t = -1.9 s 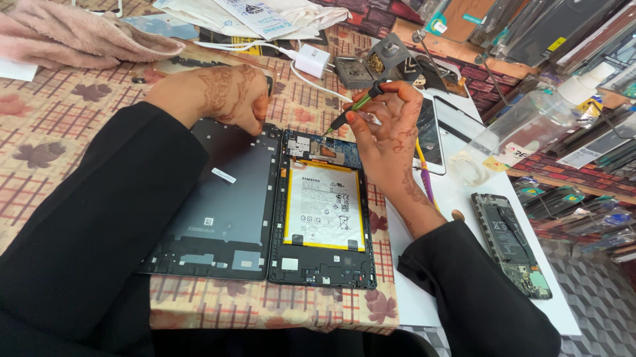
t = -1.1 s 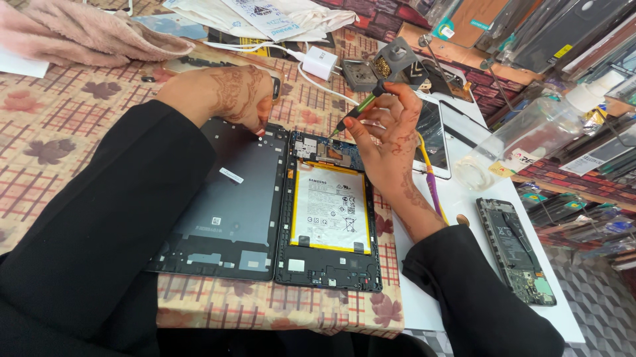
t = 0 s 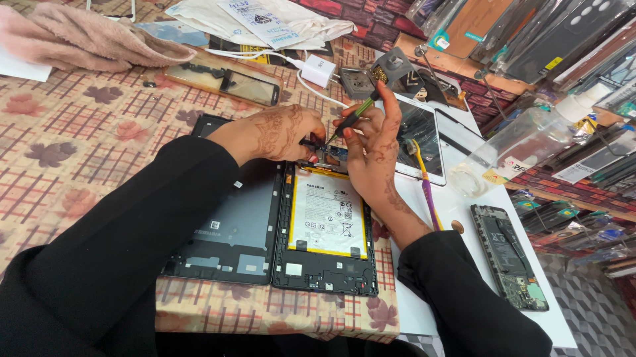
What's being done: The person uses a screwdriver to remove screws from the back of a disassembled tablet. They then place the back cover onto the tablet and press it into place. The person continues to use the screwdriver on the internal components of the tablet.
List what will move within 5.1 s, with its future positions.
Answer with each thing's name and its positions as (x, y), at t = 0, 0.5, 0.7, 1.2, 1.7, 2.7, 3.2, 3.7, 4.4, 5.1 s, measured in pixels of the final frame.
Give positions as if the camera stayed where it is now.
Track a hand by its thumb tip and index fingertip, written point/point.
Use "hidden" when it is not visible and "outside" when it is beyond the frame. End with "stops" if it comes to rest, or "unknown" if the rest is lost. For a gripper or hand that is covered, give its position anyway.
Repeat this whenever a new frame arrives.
left hand: (312, 158)/(319, 138) (310, 159)/(317, 140) (312, 160)/(317, 139) (312, 160)/(319, 140) (313, 159)/(318, 140) (312, 149)/(319, 136) (311, 150)/(316, 138) (311, 150)/(319, 133) (319, 146)/(317, 141) (286, 131)/(287, 113)

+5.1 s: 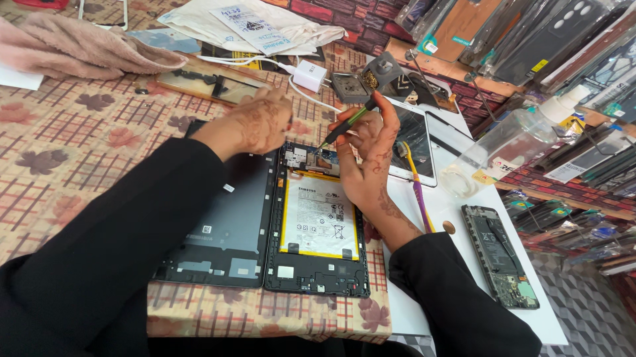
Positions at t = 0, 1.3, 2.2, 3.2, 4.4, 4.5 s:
green and black precision screwdriver: (349, 123) (321, 127) (308, 117) (310, 119) stops
left hand: (280, 137)/(281, 119) (241, 132)/(244, 128) (242, 147)/(248, 127) (247, 139)/(250, 123) (275, 171)/(285, 141) (276, 171)/(287, 141)
right hand: (343, 142)/(380, 94) (310, 144)/(344, 98) (294, 130)/(326, 78) (303, 138)/(333, 84) (300, 135)/(331, 87) (306, 140)/(334, 87)

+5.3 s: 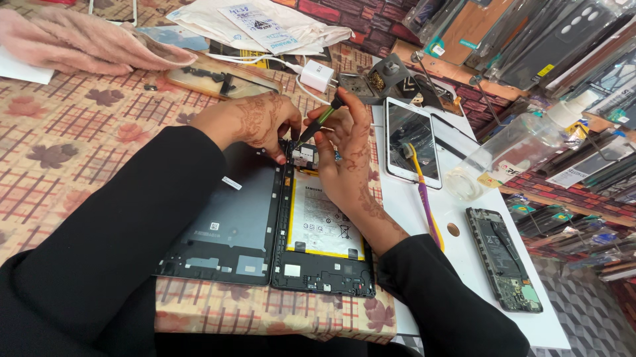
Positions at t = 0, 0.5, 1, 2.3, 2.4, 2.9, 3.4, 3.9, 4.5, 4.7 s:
left hand: (278, 164)/(292, 136) (280, 158)/(291, 141) (279, 159)/(289, 146) (278, 158)/(286, 143) (280, 162)/(282, 143) (276, 164)/(283, 143) (279, 167)/(282, 148) (280, 166)/(283, 149) (279, 167)/(288, 148) (279, 167)/(288, 147)
right hand: (319, 138)/(344, 91) (317, 137)/(339, 91) (318, 139)/(342, 93) (307, 142)/(331, 93) (309, 143)/(330, 93) (303, 146)/(337, 96) (304, 143)/(337, 94) (310, 141)/(334, 93) (302, 144)/(330, 96) (308, 140)/(337, 91)

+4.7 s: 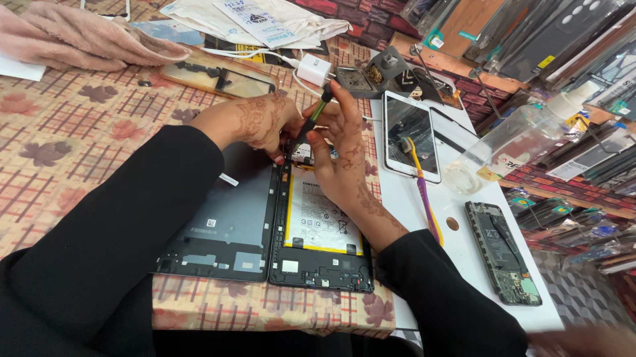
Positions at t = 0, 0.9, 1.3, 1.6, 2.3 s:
green and black precision screwdriver: (313, 118) (312, 119) (315, 117) (314, 115) (295, 107)
left hand: (277, 163)/(286, 143) (278, 161)/(284, 147) (278, 156)/(286, 151) (282, 158)/(287, 148) (174, 230)/(71, 160)
right hand: (306, 136)/(334, 86) (300, 135)/(329, 88) (303, 132)/(335, 83) (302, 129)/(334, 80) (287, 121)/(306, 60)

